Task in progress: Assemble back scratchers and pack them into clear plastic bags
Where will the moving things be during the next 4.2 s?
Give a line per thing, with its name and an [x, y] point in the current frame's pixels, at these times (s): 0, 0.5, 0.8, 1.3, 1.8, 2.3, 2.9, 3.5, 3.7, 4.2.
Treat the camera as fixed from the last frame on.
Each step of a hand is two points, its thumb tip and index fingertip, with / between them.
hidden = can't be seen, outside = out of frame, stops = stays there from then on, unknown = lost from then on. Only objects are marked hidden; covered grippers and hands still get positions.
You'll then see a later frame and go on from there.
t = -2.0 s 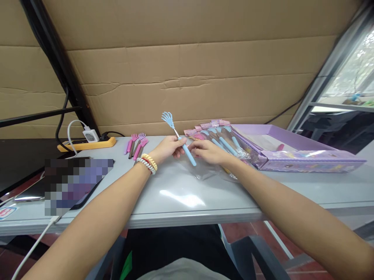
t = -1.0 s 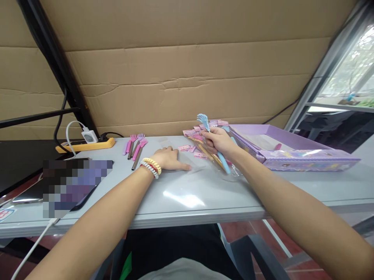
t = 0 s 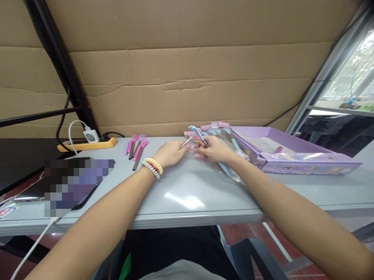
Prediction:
light blue back scratcher: [210, 149] [212, 146] [212, 146] [210, 148] [211, 145] [206, 156] [206, 157] [204, 151] stops
clear plastic bag: [185, 145] [180, 143] [185, 142] [184, 136] [176, 131] [179, 130] [181, 130] [183, 127] [184, 127] [185, 132]
left hand: [190, 145]/[188, 151] [186, 143]/[173, 151] [196, 146]/[189, 156] [191, 146]/[190, 142] [181, 137]/[181, 142] [182, 134]/[185, 135] [184, 128]/[187, 133] [185, 126]/[189, 131] [187, 128]/[192, 134] [179, 123]/[193, 138]
right hand: [195, 150]/[201, 149] [199, 146]/[208, 142] [197, 145]/[209, 142] [193, 148]/[207, 145] [202, 133]/[211, 146] [192, 146]/[199, 154] [190, 148]/[195, 156] [193, 142]/[199, 151] [194, 140]/[201, 150] [193, 144]/[198, 153]

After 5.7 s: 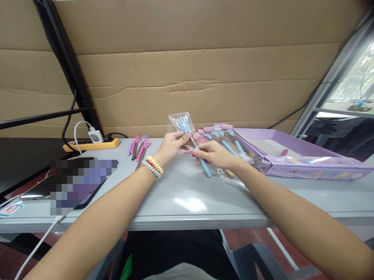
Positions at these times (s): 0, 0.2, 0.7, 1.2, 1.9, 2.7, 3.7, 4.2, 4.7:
light blue back scratcher: [195, 145] [195, 144] [192, 144] [193, 145] [178, 142] [177, 134] [181, 126] [184, 127] [184, 130]
clear plastic bag: [183, 127] [182, 125] [177, 127] [179, 129] [162, 128] [171, 127] [180, 124] [182, 124] [183, 130]
left hand: [194, 134]/[195, 140] [197, 143]/[199, 144] [189, 130]/[199, 145] [187, 127]/[189, 133] [169, 120]/[169, 128] [187, 131]/[186, 139] [199, 146]/[196, 152] [197, 149]/[193, 155] [198, 150]/[192, 159]
right hand: [192, 151]/[198, 161] [192, 149]/[198, 160] [193, 157]/[194, 135] [193, 160]/[194, 131] [199, 173]/[183, 144] [191, 161]/[193, 136] [195, 155]/[195, 139] [193, 156]/[196, 143] [194, 157]/[200, 155]

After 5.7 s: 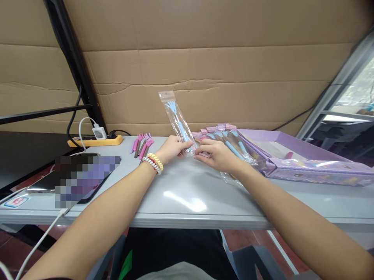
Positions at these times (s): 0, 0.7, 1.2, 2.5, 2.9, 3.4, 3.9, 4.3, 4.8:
light blue back scratcher: [179, 125] [191, 123] [193, 124] [214, 123] [217, 124] [221, 126] [216, 128] [199, 119] [200, 122]
clear plastic bag: [177, 122] [189, 117] [191, 117] [218, 115] [224, 114] [230, 115] [222, 120] [202, 111] [203, 116]
left hand: [196, 142]/[188, 150] [201, 142]/[194, 155] [199, 160]/[199, 157] [203, 148]/[199, 147] [202, 150]/[199, 153] [203, 152]/[201, 153] [203, 159]/[202, 157] [195, 146]/[192, 146] [193, 147]/[191, 147]
right hand: [196, 156]/[196, 158] [197, 153]/[202, 155] [196, 153]/[207, 155] [197, 147]/[205, 149] [197, 149]/[202, 147] [197, 150]/[203, 153] [201, 154]/[199, 152] [203, 159]/[201, 159] [199, 163]/[196, 158]

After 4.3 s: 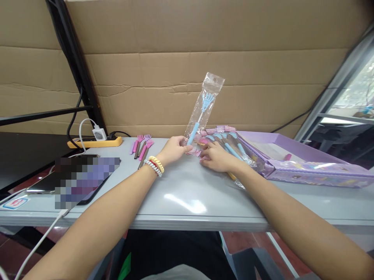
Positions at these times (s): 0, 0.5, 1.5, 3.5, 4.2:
light blue back scratcher: [199, 121] [200, 123] [197, 136] [204, 144] [206, 145]
clear plastic bag: [202, 114] [202, 118] [201, 132] [208, 141] [210, 143]
small pink label: [202, 159] [197, 162] hidden [233, 128] [239, 126]
left hand: [194, 148]/[191, 147] [193, 149]/[191, 149] [187, 154]/[182, 156] [183, 158]/[183, 158] [182, 156]/[182, 156]

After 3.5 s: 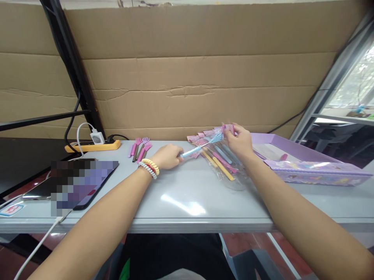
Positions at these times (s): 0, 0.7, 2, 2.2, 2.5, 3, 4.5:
small pink label: [229, 129] [235, 127] [232, 129] [232, 128] [237, 127] [238, 129] [234, 133]
left hand: [181, 160]/[181, 160] [180, 158]/[181, 158] [181, 157]/[181, 156] [181, 156]/[181, 156] [181, 156]/[181, 156] [180, 158]/[178, 159] [176, 155]/[174, 156]
right hand: [225, 127]/[222, 132] [232, 124]/[234, 136] [233, 126]/[231, 135] [233, 126]/[230, 128] [238, 126]/[240, 121] [238, 126]/[240, 126] [229, 134]/[228, 130]

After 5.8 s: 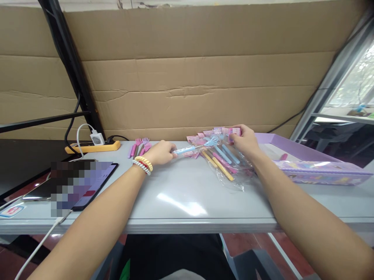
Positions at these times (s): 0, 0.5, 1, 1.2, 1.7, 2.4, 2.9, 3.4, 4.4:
small pink label: [235, 132] [233, 133] [231, 133] [230, 133] [227, 137] [226, 137] [225, 141] [223, 141] [226, 139]
right hand: [231, 136]/[230, 131] [231, 135]/[226, 131] [228, 134]/[229, 132] [226, 134]/[229, 131] [227, 137]/[228, 133] [229, 139]/[228, 134] [231, 143]/[226, 138] [224, 134]/[222, 134] [221, 140]/[225, 134]

